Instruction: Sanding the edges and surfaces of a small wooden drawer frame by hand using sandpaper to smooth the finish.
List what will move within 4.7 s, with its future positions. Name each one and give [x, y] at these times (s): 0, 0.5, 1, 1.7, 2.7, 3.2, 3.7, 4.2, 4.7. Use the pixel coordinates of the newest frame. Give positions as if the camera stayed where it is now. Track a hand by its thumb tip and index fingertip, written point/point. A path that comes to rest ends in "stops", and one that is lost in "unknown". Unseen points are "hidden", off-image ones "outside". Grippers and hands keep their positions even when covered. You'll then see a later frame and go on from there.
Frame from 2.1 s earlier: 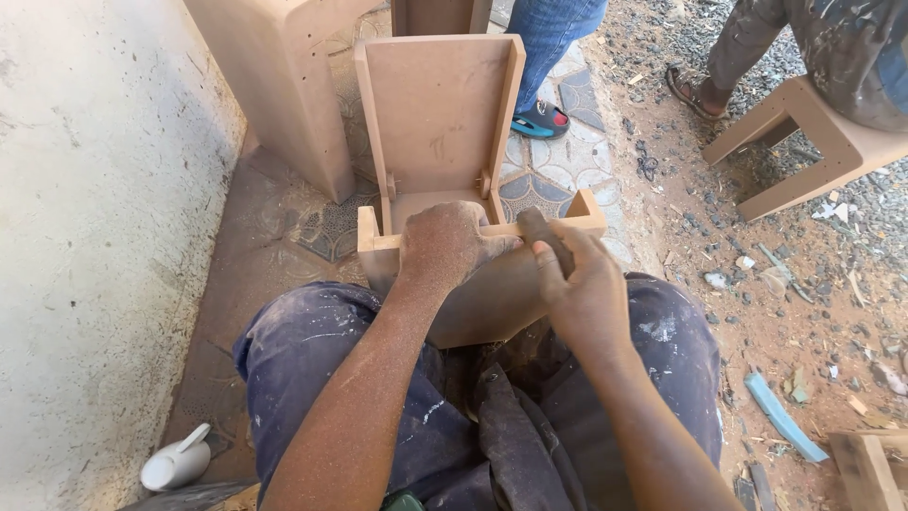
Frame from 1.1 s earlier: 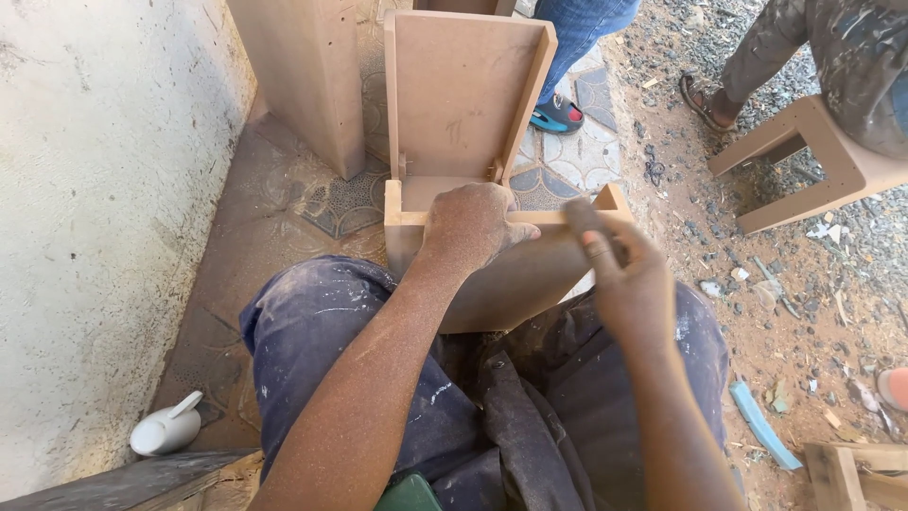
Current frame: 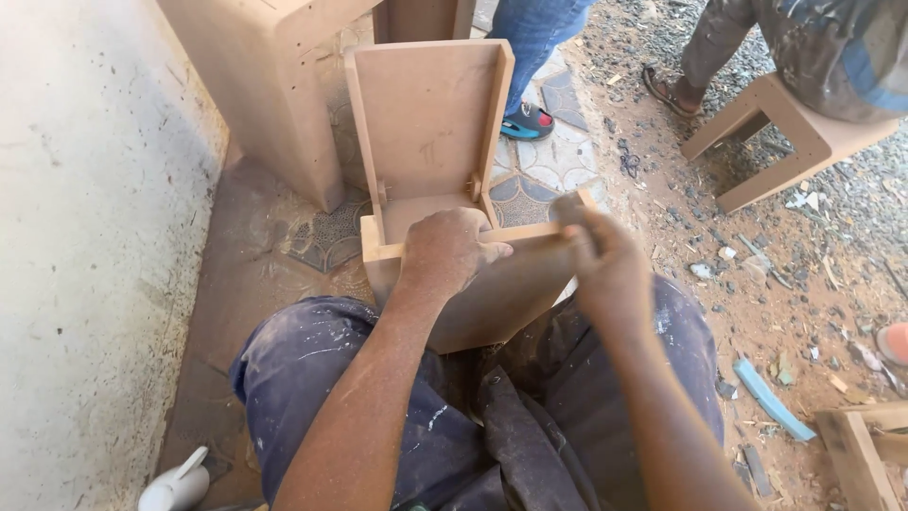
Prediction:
sandpaper-wrapped sanding tube: [576, 224] [616, 226] [603, 218] [608, 222] [610, 228] [603, 229] [605, 184] [622, 182] [628, 178]
small U-shaped wooden drawer frame: [440, 199] [455, 197] [457, 196] [456, 194] [466, 196] [464, 198] [476, 194] stops
left hand: [500, 250]/[482, 236] [496, 247]/[480, 241] [498, 246]/[479, 245] [505, 243]/[480, 244] [503, 242]/[477, 242] [501, 242]/[475, 244] [495, 246]/[477, 233] [600, 254]/[601, 211] [616, 223]/[565, 204]
right hand: [571, 230]/[577, 216] [612, 231]/[622, 215] [597, 224]/[605, 206] [605, 228]/[612, 212] [607, 238]/[612, 220] [602, 239]/[605, 221] [607, 185]/[605, 185] [628, 182]/[620, 186] [633, 180]/[624, 184]

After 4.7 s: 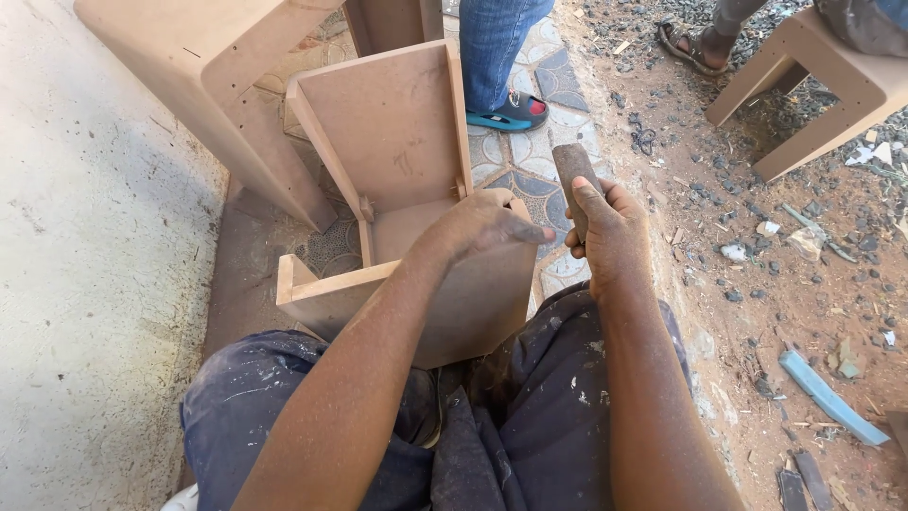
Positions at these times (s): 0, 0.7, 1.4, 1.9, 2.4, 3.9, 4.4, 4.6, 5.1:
sandpaper-wrapped sanding tube: [577, 179] [542, 210] [517, 239] [513, 255] [553, 245] [538, 213] [530, 213] [515, 233] [505, 235]
small U-shaped wooden drawer frame: [409, 213] [404, 211] [399, 212] [396, 213] [395, 216] [387, 220] [364, 224] [356, 223] [353, 221]
left hand: [562, 234]/[522, 212] [512, 208]/[513, 199] [501, 193]/[505, 201] [505, 187]/[509, 198] [514, 198]/[513, 198] [444, 263]/[445, 253] [419, 262]/[417, 270] [421, 268]/[424, 270] [425, 279]/[425, 272]
right hand: [580, 182]/[577, 184] [543, 207]/[539, 217] [502, 259]/[531, 240] [500, 268]/[526, 256] [550, 245]/[552, 235] [526, 221]/[541, 201] [539, 216]/[547, 203] [515, 247]/[529, 224] [497, 268]/[510, 216]

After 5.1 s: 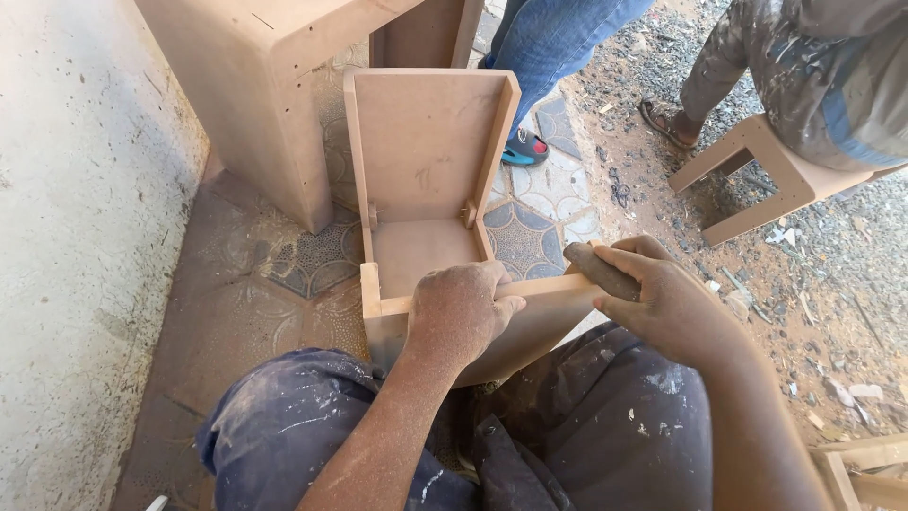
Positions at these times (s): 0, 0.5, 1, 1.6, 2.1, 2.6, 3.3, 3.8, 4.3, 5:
sandpaper-wrapped sanding tube: [602, 271] [590, 266] [475, 292] [494, 286] [503, 298] [537, 277] [681, 278] [618, 293] [626, 303] [635, 268]
small U-shaped wooden drawer frame: [437, 233] [440, 237] [442, 215] [455, 223] [465, 230] [457, 231] [469, 236] [459, 237] [459, 235] [449, 235]
left hand: [510, 301]/[501, 294] [515, 300]/[503, 291] [482, 232]/[475, 242] [483, 248]/[477, 256] [482, 248]/[471, 261] [481, 262]/[466, 274] [494, 281]/[489, 289] [556, 316]/[558, 280] [497, 304]/[466, 298] [501, 295]/[485, 282]
right hand: [596, 302]/[601, 254] [615, 303]/[590, 251] [490, 317]/[466, 278] [520, 360]/[502, 294] [531, 368]/[504, 303] [560, 332]/[535, 273] [673, 310]/[690, 256] [604, 318]/[644, 268] [623, 280]/[639, 283] [613, 271]/[637, 267]

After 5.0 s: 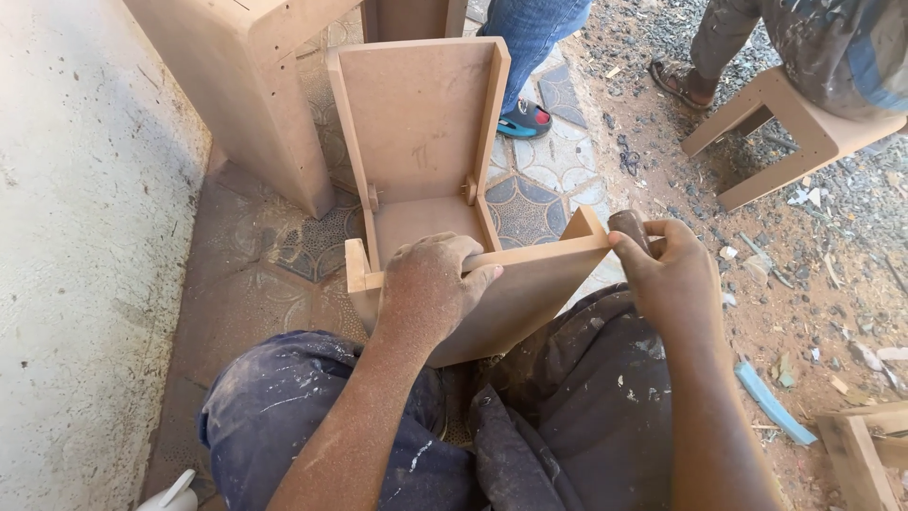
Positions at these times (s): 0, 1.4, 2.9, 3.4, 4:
left hand: [491, 270]/[477, 257] [540, 280]/[513, 287] [539, 276]/[518, 282] [536, 275]/[521, 279] [555, 271]/[514, 275]
right hand: [608, 242]/[635, 237] [597, 245]/[624, 238] [590, 236]/[618, 229] [586, 245]/[622, 242] [595, 241]/[622, 238]

